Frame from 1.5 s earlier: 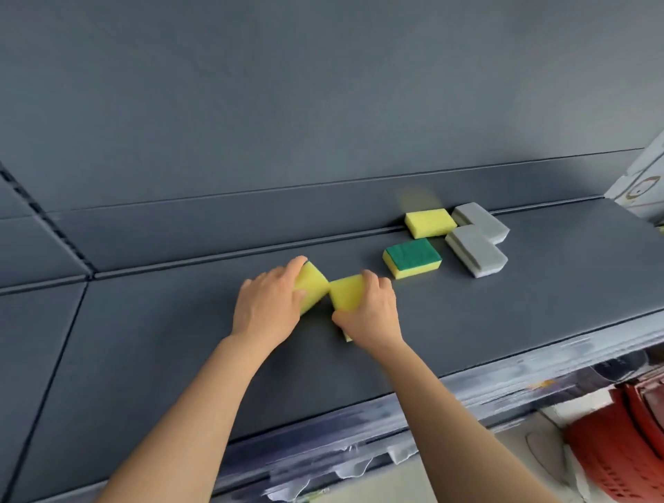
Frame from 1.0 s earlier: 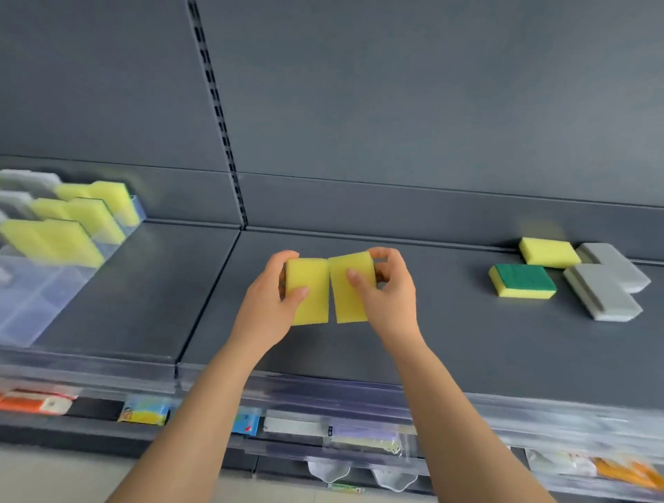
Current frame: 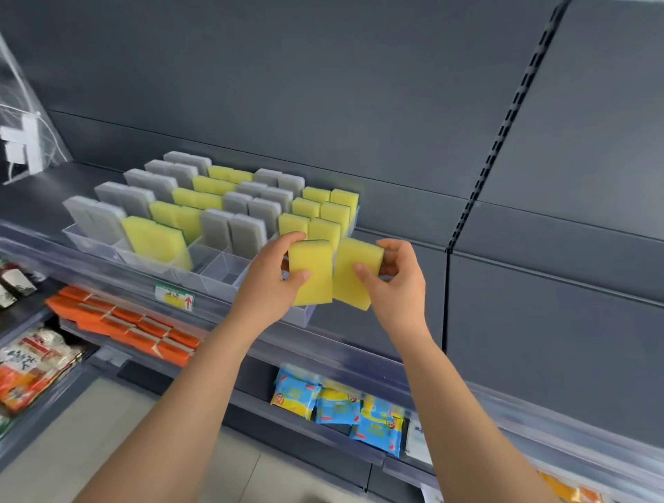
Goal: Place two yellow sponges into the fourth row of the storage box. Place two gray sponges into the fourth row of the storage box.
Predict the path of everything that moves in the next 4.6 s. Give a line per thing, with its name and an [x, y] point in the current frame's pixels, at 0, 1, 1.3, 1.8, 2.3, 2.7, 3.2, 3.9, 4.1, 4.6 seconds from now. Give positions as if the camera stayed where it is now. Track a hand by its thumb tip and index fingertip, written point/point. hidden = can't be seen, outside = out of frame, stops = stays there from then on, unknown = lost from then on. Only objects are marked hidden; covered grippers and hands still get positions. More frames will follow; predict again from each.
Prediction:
yellow sponge with green backing: [310, 273] [274, 229] [268, 229] [276, 235] [275, 247] [277, 250] [274, 248] [274, 248] [274, 248] hidden
yellow sponge with green backing: [356, 273] [311, 251] [308, 262] [310, 262] [309, 261] [309, 261] [307, 256] [307, 256] [307, 256] hidden
left hand: [308, 269]/[305, 233] [274, 229]/[286, 208] [271, 228]/[280, 208] [278, 230]/[293, 214] [286, 243]/[295, 228] [286, 249]/[293, 233] [283, 250]/[292, 232] [354, 274]/[369, 255] [395, 309]/[411, 294] [611, 386]/[630, 370]
right hand: [357, 262]/[376, 245] [319, 250]/[321, 232] [317, 262]/[317, 246] [308, 254]/[321, 238] [310, 250]/[315, 240] [311, 250]/[314, 239] [307, 250]/[314, 233] [392, 297]/[414, 278] [454, 332]/[478, 315] outside

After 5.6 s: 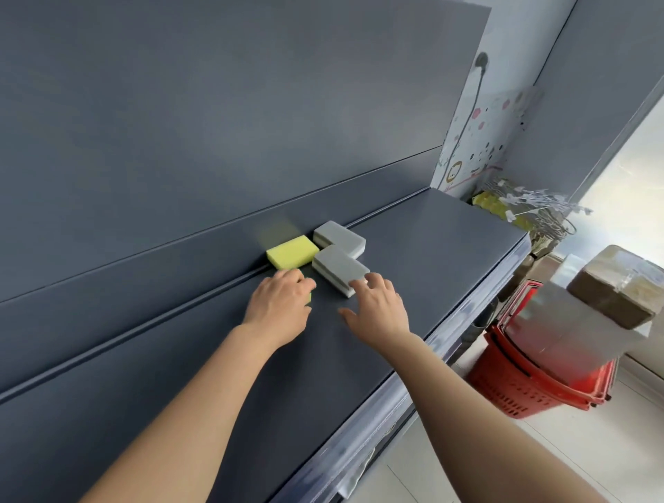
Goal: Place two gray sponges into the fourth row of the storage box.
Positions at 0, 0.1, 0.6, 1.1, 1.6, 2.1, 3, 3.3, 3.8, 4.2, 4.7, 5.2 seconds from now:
gray sponge: [339, 269] [339, 269] [335, 256] [318, 276] [321, 301] [277, 371] hidden hidden hidden hidden hidden hidden
gray sponge: [340, 239] [340, 239] [340, 239] [329, 248] [353, 295] [320, 342] hidden hidden hidden hidden hidden hidden
left hand: [313, 301]/[313, 281] [318, 296]/[318, 278] [327, 240]/[304, 235] [304, 256]/[296, 249] [306, 276]/[309, 266] [247, 354]/[249, 339] unknown
right hand: [340, 307]/[352, 281] [339, 299]/[353, 270] [347, 275]/[348, 249] [334, 243]/[331, 243] [335, 278]/[327, 277] [303, 311]/[310, 310] unknown

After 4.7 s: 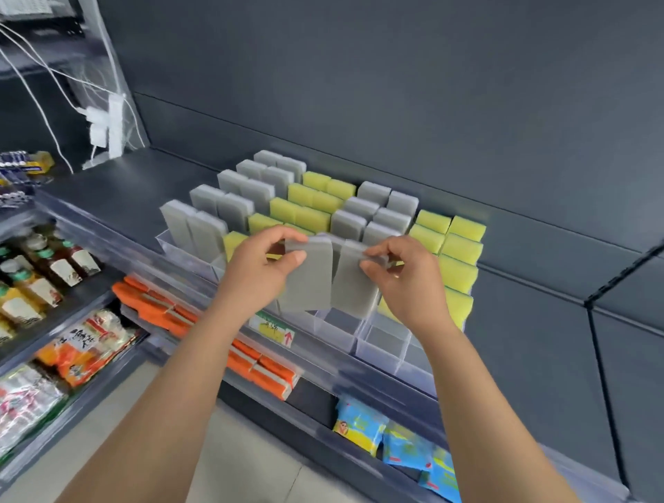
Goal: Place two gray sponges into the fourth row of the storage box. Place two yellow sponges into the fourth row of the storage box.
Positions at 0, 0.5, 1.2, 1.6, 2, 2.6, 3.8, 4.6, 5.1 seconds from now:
gray sponge: [306, 274] [309, 271] [311, 271] [313, 281] [316, 288] hidden hidden hidden hidden
gray sponge: [356, 280] [342, 298] [341, 303] [342, 302] [343, 302] [348, 294] stops
left hand: [302, 251]/[308, 241] [301, 250]/[308, 240] [299, 250]/[308, 242] [298, 261]/[311, 256] [296, 271]/[307, 271] [353, 279]/[368, 266] outside outside outside
right hand: [364, 263]/[366, 255] [357, 291]/[355, 289] [357, 298]/[354, 296] [356, 297]/[353, 294] [354, 297]/[353, 279] [403, 328]/[421, 300] outside outside outside

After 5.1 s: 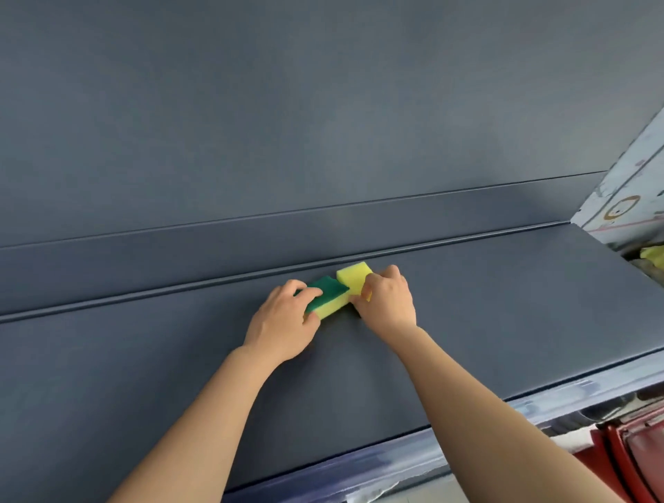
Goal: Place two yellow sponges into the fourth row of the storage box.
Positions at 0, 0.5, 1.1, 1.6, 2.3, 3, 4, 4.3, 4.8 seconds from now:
yellow sponge with green backing: [326, 297] [272, 337] outside outside outside outside outside outside outside
yellow sponge with green backing: [357, 279] [331, 307] [66, 422] outside outside outside outside outside outside
left hand: [313, 308]/[320, 286] [254, 296]/[255, 304] outside outside unknown
right hand: [354, 296]/[366, 294] [328, 322]/[338, 285] [50, 398]/[68, 361] outside outside outside outside outside outside

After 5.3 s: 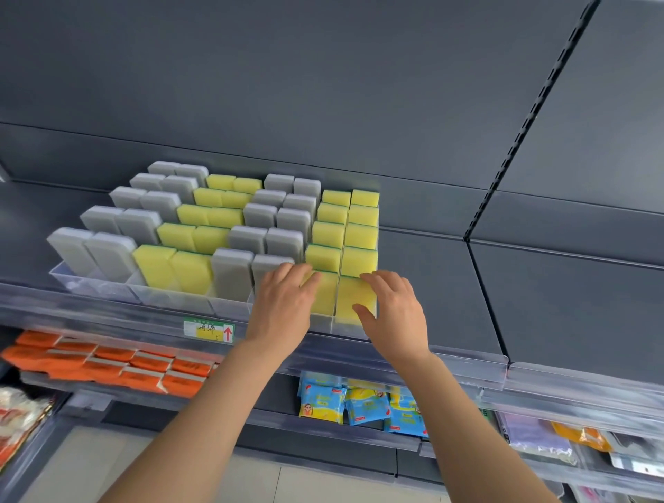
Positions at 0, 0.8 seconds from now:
left hand: [299, 309]/[311, 281] [212, 292]/[228, 248]
right hand: [356, 305]/[363, 278] [300, 297]/[312, 276]

